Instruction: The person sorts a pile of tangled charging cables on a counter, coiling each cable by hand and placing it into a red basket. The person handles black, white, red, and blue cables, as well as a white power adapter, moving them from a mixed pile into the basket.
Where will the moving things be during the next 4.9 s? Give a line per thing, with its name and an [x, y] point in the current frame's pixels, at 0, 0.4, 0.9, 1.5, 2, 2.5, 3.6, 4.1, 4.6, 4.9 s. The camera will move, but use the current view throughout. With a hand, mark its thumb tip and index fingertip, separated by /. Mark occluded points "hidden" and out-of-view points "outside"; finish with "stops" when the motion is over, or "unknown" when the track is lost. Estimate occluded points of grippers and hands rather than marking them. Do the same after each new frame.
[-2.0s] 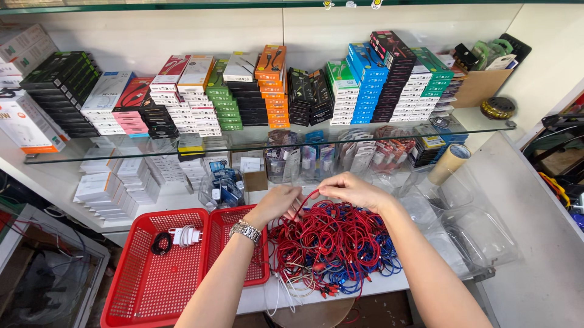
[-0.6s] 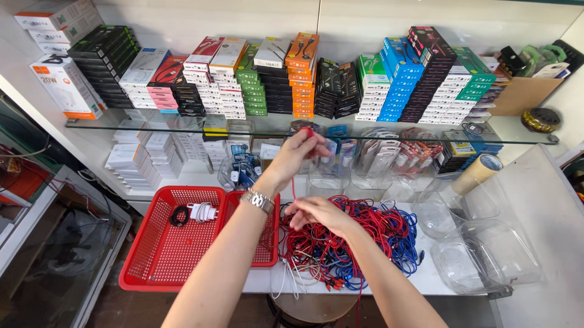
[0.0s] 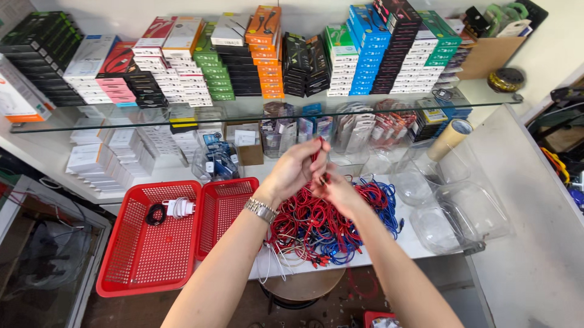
red charging cable: [318, 157] [319, 168] [280, 134] [291, 127] [290, 174] [274, 194] [252, 207] [235, 211] stops
left hand: [316, 142]/[326, 151] [311, 166]/[308, 181] [299, 143]/[290, 141] [301, 129]/[306, 134] [279, 162]/[275, 179] [269, 186]/[269, 201] [246, 194]/[250, 194] [223, 205]/[218, 197] [224, 217]/[223, 212] [236, 207]/[236, 203]
right hand: [316, 172]/[313, 179] [337, 163]/[332, 168] [308, 191]/[299, 195] [296, 180]/[290, 186] [321, 168]/[315, 167] [309, 173]/[306, 173] [251, 200]/[247, 194] [240, 210]/[238, 205] [242, 209]/[241, 206] [252, 193]/[256, 190]

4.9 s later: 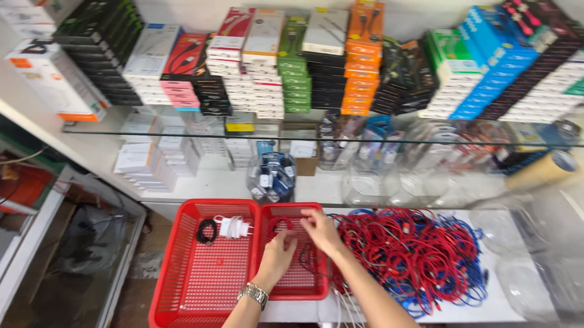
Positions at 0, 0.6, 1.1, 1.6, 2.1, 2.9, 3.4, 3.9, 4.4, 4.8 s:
white charging cable: [345, 308] [347, 310] [382, 272] [422, 228] [457, 200] [430, 215] [364, 263] [407, 254] [374, 277] [438, 237]
left hand: [294, 239]/[294, 233] [350, 235]/[349, 228] [367, 238]/[373, 235] [374, 200]/[387, 189] [330, 205]/[339, 206] [393, 222]/[410, 233] [355, 200]/[356, 198] [367, 244]/[378, 267] [362, 197]/[364, 191] [382, 248]/[381, 262]
right hand: [308, 219]/[311, 213] [346, 288]/[363, 288] [388, 223]/[380, 230] [444, 236]/[425, 231] [542, 206]/[523, 208] [432, 196]/[419, 195] [373, 269]/[357, 256] [437, 209]/[435, 207] [374, 303]/[360, 304] [477, 215]/[443, 213]

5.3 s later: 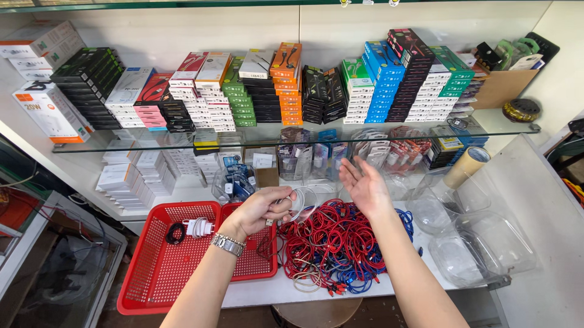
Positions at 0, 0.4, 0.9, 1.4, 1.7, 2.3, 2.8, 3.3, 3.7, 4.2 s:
white charging cable: [299, 202] [292, 191] [281, 184] [305, 181] [301, 186] [281, 185] [295, 188] [290, 195] [291, 199] [304, 199]
left hand: [287, 187]/[293, 201] [274, 173]/[287, 181] [271, 159]/[279, 160] [296, 186]/[304, 200] [285, 180]/[292, 190] [275, 161]/[285, 165] [287, 191]/[291, 203] [283, 171]/[291, 177] [290, 186]/[296, 193] [297, 202]/[300, 193]
right hand: [362, 161]/[354, 155] [314, 187]/[303, 190] [292, 218]/[282, 224] [336, 165]/[321, 174] [329, 177]/[324, 185] [276, 218]/[272, 222] [340, 157]/[334, 163] [291, 218]/[294, 218] [295, 198]/[300, 187] [303, 191]/[308, 189]

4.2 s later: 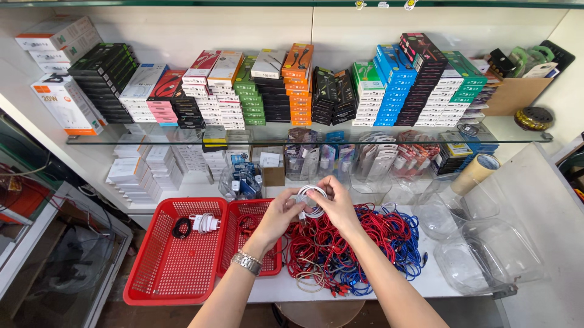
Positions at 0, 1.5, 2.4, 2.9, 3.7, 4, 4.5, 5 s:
white charging cable: [311, 200] [183, 224] [179, 227] stops
red charging cable: hidden hidden hidden [353, 216] [381, 184] [401, 172] [351, 152] [300, 192]
left hand: [303, 203]/[307, 194] [176, 238]/[178, 230] [286, 201]/[294, 199] [328, 205]/[335, 204] [364, 199]/[361, 199] [359, 189]/[353, 189] [328, 159]/[336, 169] [265, 179]/[271, 177]
right hand: [310, 192]/[315, 191] [195, 223]/[194, 221] [302, 196]/[297, 196] [371, 222]/[383, 211] [400, 185]/[398, 192] [449, 164]/[438, 171] [344, 231]/[345, 224] [369, 187]/[363, 190]

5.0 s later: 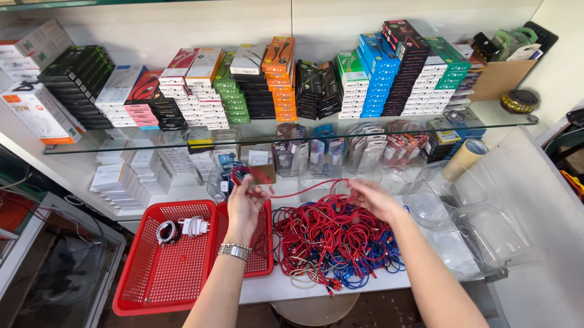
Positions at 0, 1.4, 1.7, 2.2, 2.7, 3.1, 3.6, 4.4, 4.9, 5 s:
red charging cable: [283, 192] [283, 196] [326, 191] [318, 196] [313, 198] [299, 188] [319, 198] [293, 175] [338, 176] [330, 187]
left hand: [247, 181]/[253, 179] [246, 178]/[260, 177] [332, 200]/[333, 193] [315, 187]/[317, 190] [306, 185]/[310, 188] [286, 177]/[288, 180] [316, 178]/[325, 176] [309, 177]/[317, 180] [321, 192]/[326, 202] [322, 193]/[326, 199]
right hand: [353, 182]/[347, 186] [381, 222]/[375, 216] [346, 191]/[341, 186] [330, 192]/[323, 189] [325, 213]/[321, 204] [405, 204]/[397, 206] [331, 218]/[331, 210] [330, 201]/[323, 194] [376, 160]/[371, 163] [353, 186]/[349, 173]

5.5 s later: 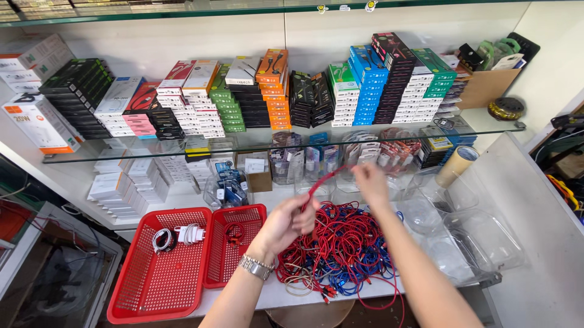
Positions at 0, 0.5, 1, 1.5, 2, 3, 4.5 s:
red charging cable: [318, 186] [303, 197] [288, 177] [309, 191] [271, 183] [251, 149] [281, 185]
left hand: [304, 195]/[315, 209] [291, 205]/[294, 219] [292, 171]/[304, 172] [298, 175]/[308, 188] [288, 203]/[274, 193] [256, 144]/[262, 138] [280, 176]/[289, 182]
right hand: [353, 167]/[354, 171] [335, 184]/[329, 188] [294, 240]/[286, 253] [331, 194]/[327, 200] [332, 212]/[329, 216] [280, 256]/[279, 258] [296, 212]/[294, 210]

